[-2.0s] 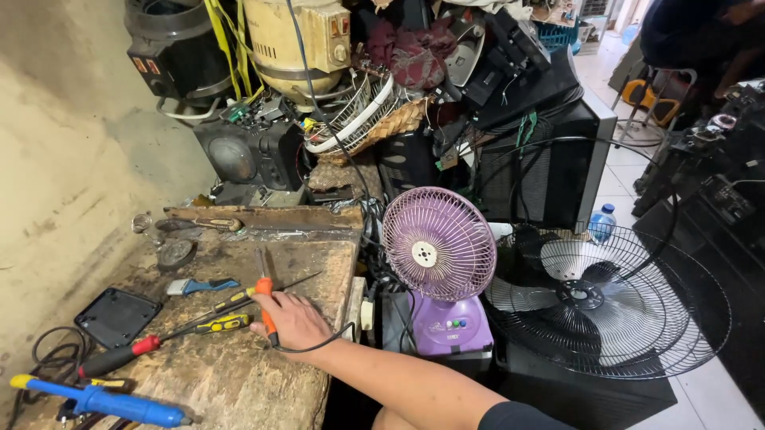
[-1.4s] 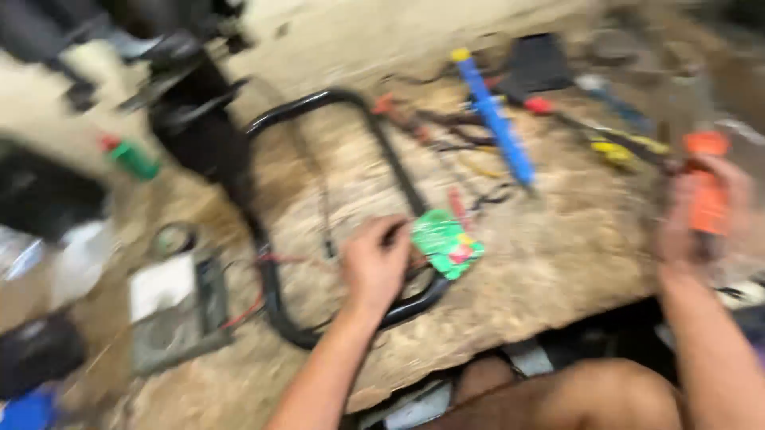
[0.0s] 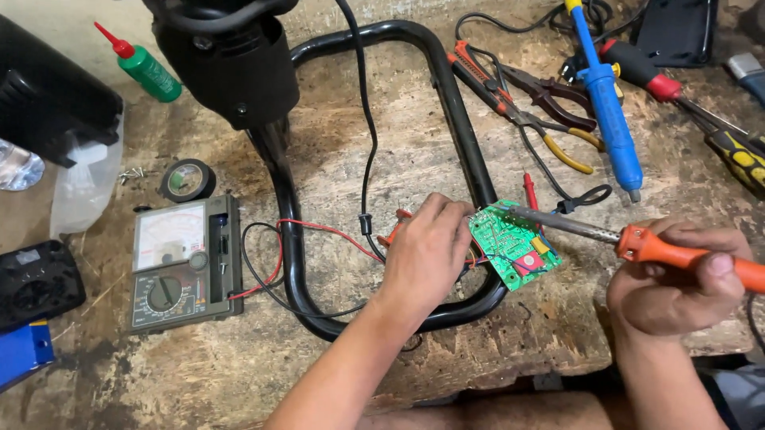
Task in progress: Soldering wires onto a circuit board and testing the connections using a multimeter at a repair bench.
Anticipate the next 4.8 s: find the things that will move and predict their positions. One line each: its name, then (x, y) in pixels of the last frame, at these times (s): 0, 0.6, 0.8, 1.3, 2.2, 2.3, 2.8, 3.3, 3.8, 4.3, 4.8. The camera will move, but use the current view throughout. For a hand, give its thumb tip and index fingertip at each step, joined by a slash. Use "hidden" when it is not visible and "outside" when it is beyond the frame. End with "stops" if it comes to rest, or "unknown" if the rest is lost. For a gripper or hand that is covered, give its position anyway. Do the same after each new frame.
orange soldering iron: (646, 246) (630, 252) (630, 251) (629, 253) (635, 255) (635, 254) (642, 252) outside outside outside outside
left hand: (464, 222)/(469, 211) (464, 223)/(470, 211) (464, 223)/(469, 210) (464, 223)/(469, 211) (464, 223)/(471, 213) (464, 223)/(470, 214) (462, 223)/(469, 212) (469, 226)/(477, 218) (466, 227)/(474, 221) (465, 223)/(474, 216) (472, 229)/(482, 221)
right hand: (721, 264)/(679, 254) (688, 260)/(664, 250) (685, 259)/(659, 248) (680, 261)/(657, 249) (679, 263)/(658, 250) (680, 264)/(659, 252) (692, 265)/(667, 251) outside outside outside (705, 181)/(723, 157)

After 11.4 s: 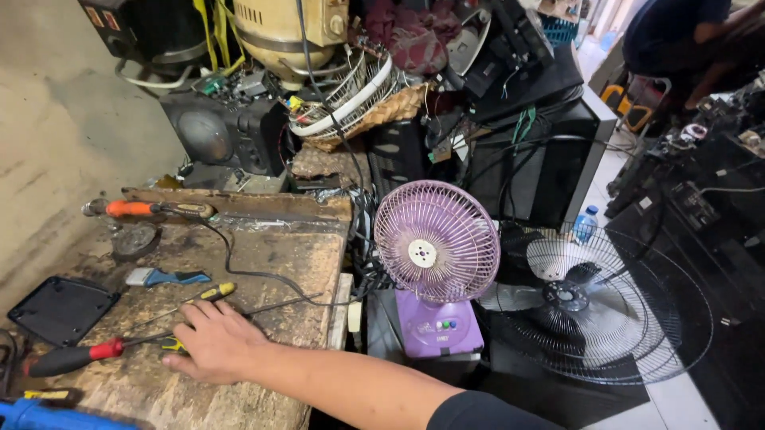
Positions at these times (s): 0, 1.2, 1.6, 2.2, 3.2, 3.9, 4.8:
right hand: (164, 362)/(179, 336) (160, 366)/(177, 334) (160, 365)/(175, 334) (162, 378)/(184, 361) outside outside outside

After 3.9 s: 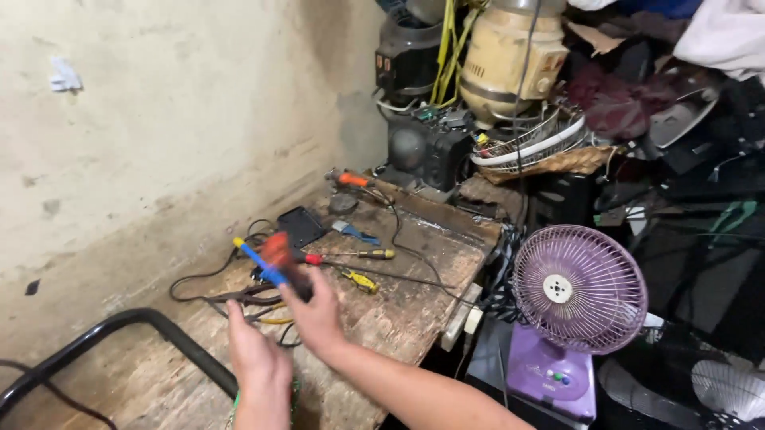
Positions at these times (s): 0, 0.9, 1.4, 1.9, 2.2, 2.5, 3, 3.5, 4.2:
green circuit board: (272, 402) (272, 402) (272, 402) (272, 402) (273, 401) (273, 411) (272, 415) stops
orange and black utility knife: (288, 269) (270, 251) (285, 247) (295, 293) (282, 320) (270, 341) (264, 352) (273, 353) (275, 350)
left hand: (233, 304)/(247, 292) (202, 316)/(160, 299) (195, 340)/(171, 320) (180, 417)/(186, 410) (193, 422)/outside outside outside/(206, 429) stops
right hand: (282, 286)/(288, 272) (251, 277)/(253, 269) (264, 265)/(256, 284) (266, 317)/(264, 325) (238, 363)/(240, 359) (229, 396)/(232, 392) (225, 408)/(226, 403) stops

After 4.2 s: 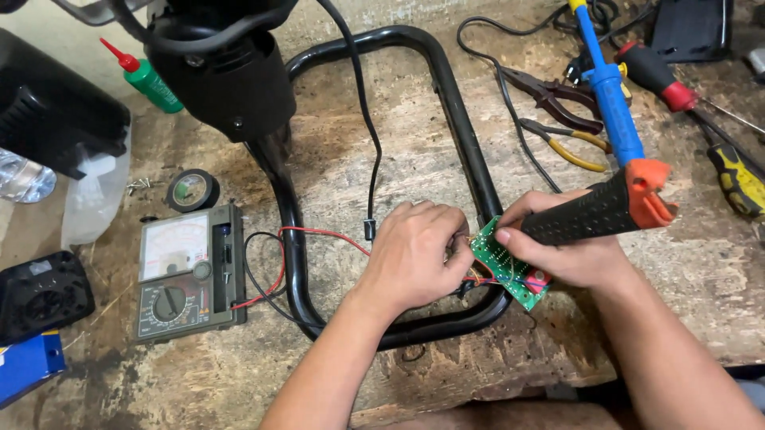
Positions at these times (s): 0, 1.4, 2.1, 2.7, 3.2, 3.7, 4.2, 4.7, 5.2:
orange soldering iron: outside outside outside outside outside outside (667, 263) (624, 299) (615, 301)
orange and black utility knife: (588, 211) (579, 211) (578, 209) (754, 112) (647, 134) stops
left hand: (463, 242)/(456, 237) (464, 244)/(466, 240) (470, 247)/(473, 238) (471, 247)/(456, 252) stops
right hand: (497, 234)/(501, 233) (489, 245)/(489, 241) (493, 242)/(491, 237) (686, 129)/(707, 121) outside outside (725, 285)/(698, 266) (676, 324)/(653, 290) (661, 319)/(642, 290)

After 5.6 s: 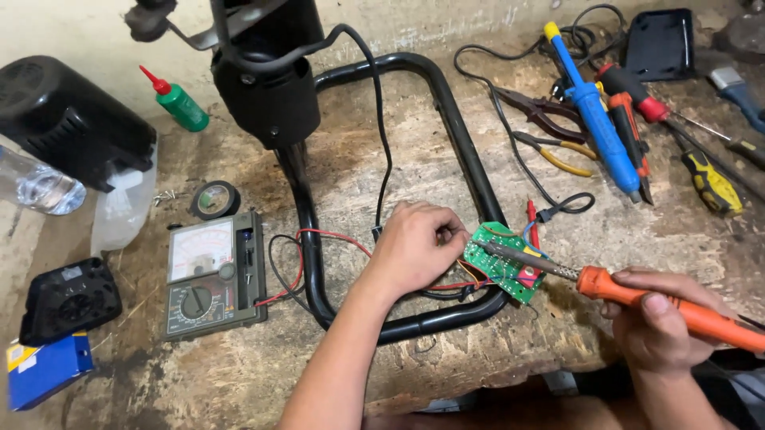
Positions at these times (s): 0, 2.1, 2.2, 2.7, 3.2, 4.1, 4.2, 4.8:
orange soldering iron: (610, 287) outside outside outside (681, 248) (561, 222) stops
green circuit board: (506, 262) (506, 262) (506, 262) (513, 261) (508, 257) (500, 243) (499, 244) (494, 246)
left hand: (470, 233)/(464, 240) outside outside (542, 299)/(501, 278) (488, 271)/(487, 262) (458, 230)/(468, 220) (456, 237)/(463, 234) (453, 232)/(457, 229)
right hand: (650, 299)/(634, 275) (699, 222)/(726, 191) (702, 223)/(734, 196) (716, 223)/(740, 201) (579, 280)/(608, 248) (509, 278)/(533, 238) (507, 279)/(533, 238) (506, 282)/(528, 244)

